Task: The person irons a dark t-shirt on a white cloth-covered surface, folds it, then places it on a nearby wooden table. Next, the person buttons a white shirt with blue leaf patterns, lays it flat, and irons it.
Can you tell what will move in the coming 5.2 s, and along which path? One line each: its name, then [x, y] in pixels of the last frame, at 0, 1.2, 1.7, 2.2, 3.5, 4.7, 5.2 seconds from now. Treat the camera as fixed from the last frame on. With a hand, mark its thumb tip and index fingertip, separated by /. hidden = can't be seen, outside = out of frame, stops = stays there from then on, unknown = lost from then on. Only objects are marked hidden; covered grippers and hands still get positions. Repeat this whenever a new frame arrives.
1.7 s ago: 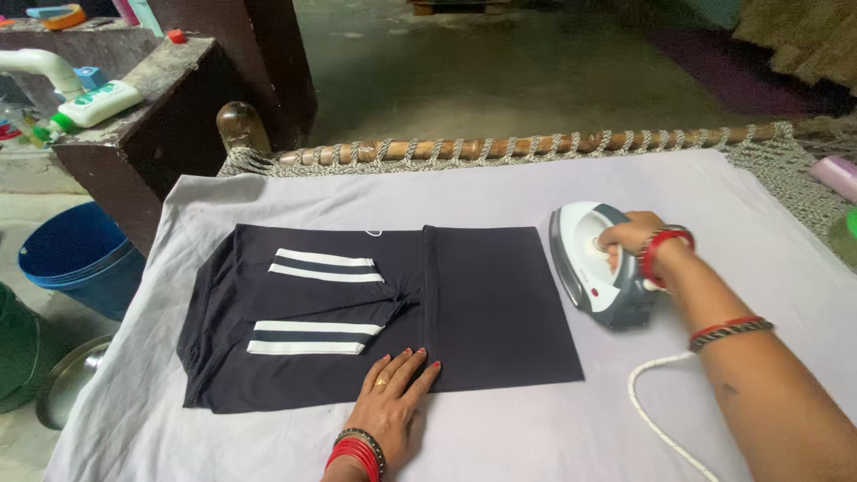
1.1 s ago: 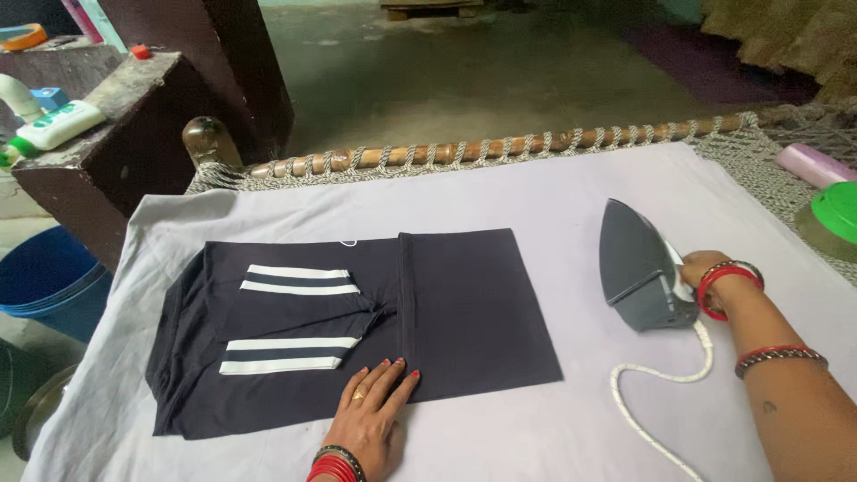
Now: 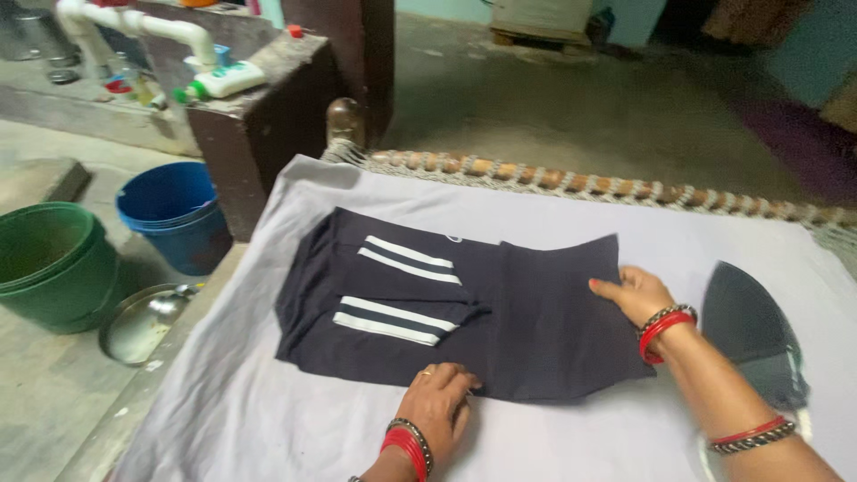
dark New York t-shirt: [455, 311] [361, 306] [380, 275] [510, 293] [518, 373] stops
white and grey electric iron: [753, 335] [753, 335] [753, 335] [753, 335] [753, 335] [753, 335] [766, 351]
left hand: [457, 404]/[472, 379] [288, 341]/[258, 347] [300, 294]/[268, 276] [443, 352]/[461, 340] [424, 288]/[422, 270] [489, 341]/[459, 292] [427, 424]/[420, 395]
right hand: [591, 286]/[612, 282] [339, 232]/[357, 210] [385, 192]/[390, 150] [617, 306]/[603, 291] [520, 343]/[509, 306] [548, 334]/[555, 297] [799, 341]/[803, 333]

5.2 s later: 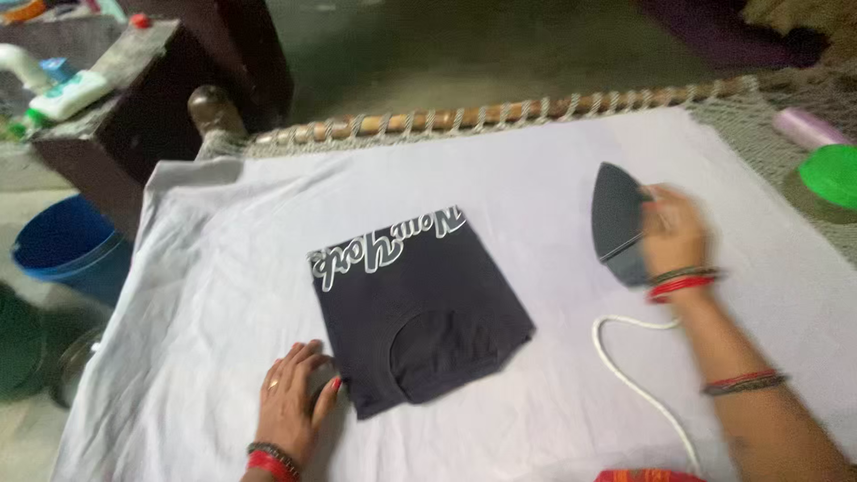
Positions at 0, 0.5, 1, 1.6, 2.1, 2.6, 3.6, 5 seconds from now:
white and grey electric iron: [629, 228] [636, 226] [541, 248] [413, 278] stops
left hand: [336, 380]/[327, 356] [361, 400]/[347, 377] [356, 383]/[348, 371] [364, 398]/[363, 403] [345, 386]/[341, 374] [362, 401]/[353, 394] [360, 402]/[355, 399] [365, 410]/[348, 403]
right hand: [651, 211]/[653, 203] [669, 242]/[678, 240] [542, 228]/[550, 216] [408, 267]/[409, 239] [408, 266]/[408, 236] [406, 265]/[404, 236] [408, 261]/[406, 239] [397, 257]/[404, 227]

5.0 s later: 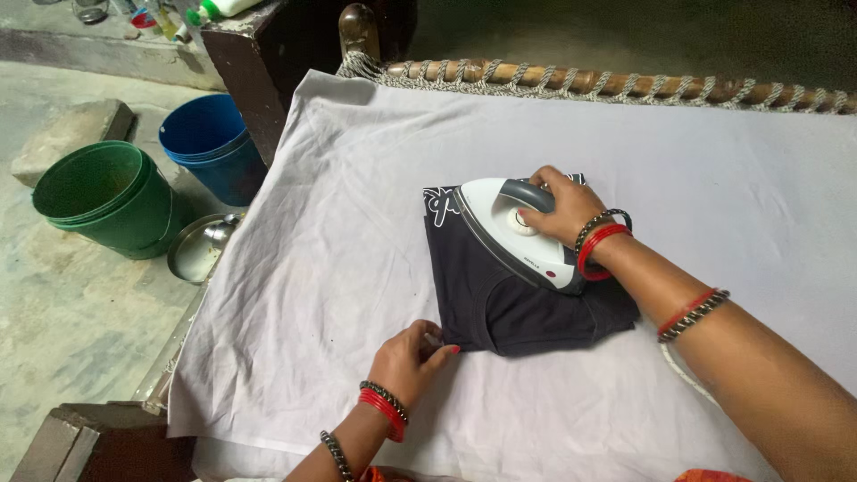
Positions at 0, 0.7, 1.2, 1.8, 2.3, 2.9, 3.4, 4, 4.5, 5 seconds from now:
white and grey electric iron: [522, 232] [531, 235] [531, 235] [531, 235] [526, 237] [580, 256] [579, 232] [542, 219] [491, 219] [493, 233]
left hand: [454, 346]/[437, 335] [442, 338]/[445, 335] [446, 337]/[450, 338] [440, 343]/[437, 336] [459, 367]/[464, 330] [463, 359]/[450, 304] [450, 338]/[436, 294] [425, 309]/[417, 275] [426, 311]/[419, 276] [414, 314]/[414, 274]
right hand: [518, 212]/[531, 184] [492, 325]/[500, 328] [485, 337]/[498, 339] [483, 312]/[500, 306] [542, 234]/[550, 190] [593, 252]/[609, 232] [588, 217]/[615, 195] [553, 214]/[560, 190] [495, 208]/[501, 186] [499, 233]/[500, 217]

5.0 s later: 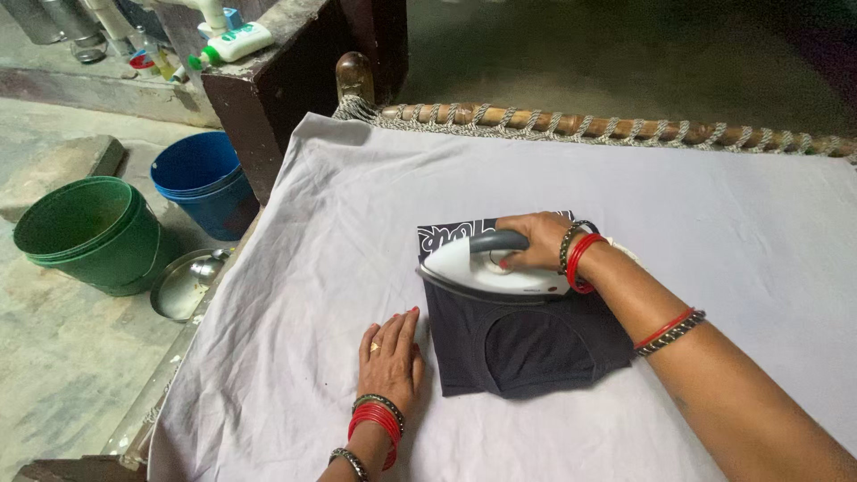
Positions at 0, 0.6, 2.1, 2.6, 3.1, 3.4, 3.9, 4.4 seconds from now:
white and grey electric iron: [493, 268] [518, 306] [573, 321] [527, 311] [513, 271] [527, 256] [564, 249] [604, 253]
left hand: [415, 351]/[415, 310] [418, 356]/[427, 315] [429, 360]/[439, 327] [425, 342]/[427, 302] [436, 290]/[432, 261] stops
right hand: [499, 268]/[499, 251] [544, 313]/[534, 296] [574, 321]/[579, 303] [526, 306]/[538, 293] [509, 261]/[523, 251] [525, 239]/[540, 229] [562, 228]/[582, 220] [603, 233]/[620, 228]

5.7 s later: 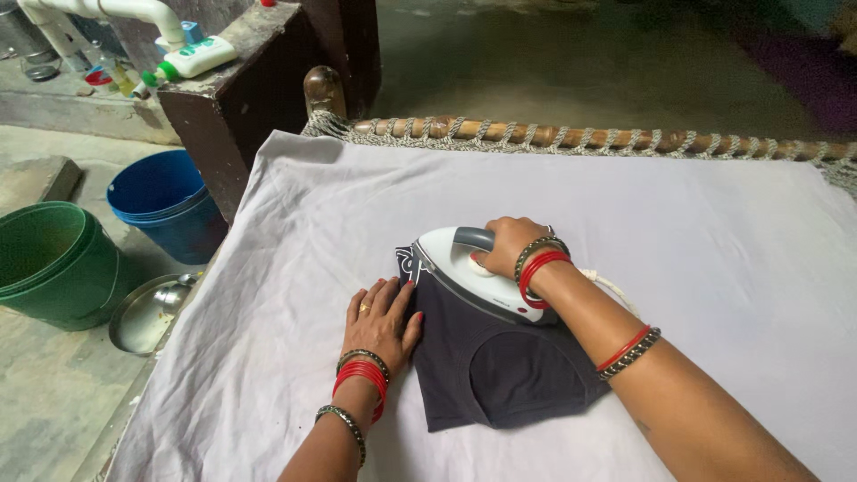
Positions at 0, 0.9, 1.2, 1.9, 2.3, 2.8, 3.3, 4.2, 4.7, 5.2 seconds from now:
dark New York t-shirt: [495, 335] [495, 335] [495, 335] [495, 335] [495, 335] [495, 335] [495, 335] [502, 330] [497, 330] [535, 333]
white and grey electric iron: [485, 274] [543, 340] [538, 341] [577, 269] [598, 259] [646, 266] [796, 304] outside stops
left hand: [419, 316]/[409, 282] [416, 316]/[409, 282] [416, 317]/[409, 282] [416, 317]/[409, 283] [416, 317]/[409, 282] [416, 317]/[408, 283] [403, 321]/[397, 286] [416, 336]/[386, 295] [431, 340]/[401, 334] [466, 325]/[458, 309]
right hand: [475, 261]/[489, 247] [520, 347]/[525, 334] [528, 340]/[526, 320] [558, 252]/[579, 247] [575, 240]/[596, 235] [622, 244]/[650, 242] [805, 282]/[789, 297] [568, 309]/[588, 312] [552, 321]/[574, 313] [587, 317]/[580, 297]

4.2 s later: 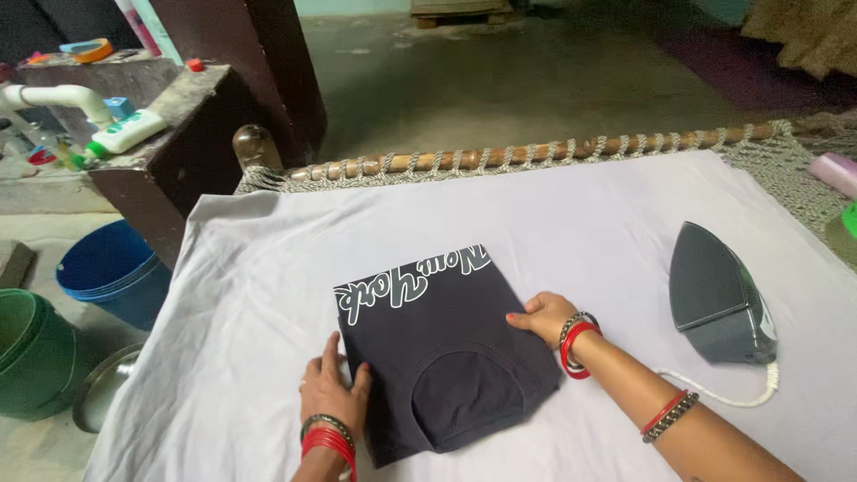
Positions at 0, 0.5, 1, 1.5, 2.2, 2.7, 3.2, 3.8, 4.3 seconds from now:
dark New York t-shirt: [439, 351] [438, 351] [467, 349] outside outside outside outside stops
left hand: [365, 369]/[332, 334] [382, 370]/[356, 368] [409, 351]/[404, 335] [702, 338]/[695, 297] outside outside outside outside outside
right hand: [509, 318]/[529, 318] [493, 333]/[517, 321] [516, 325]/[512, 306] outside unknown

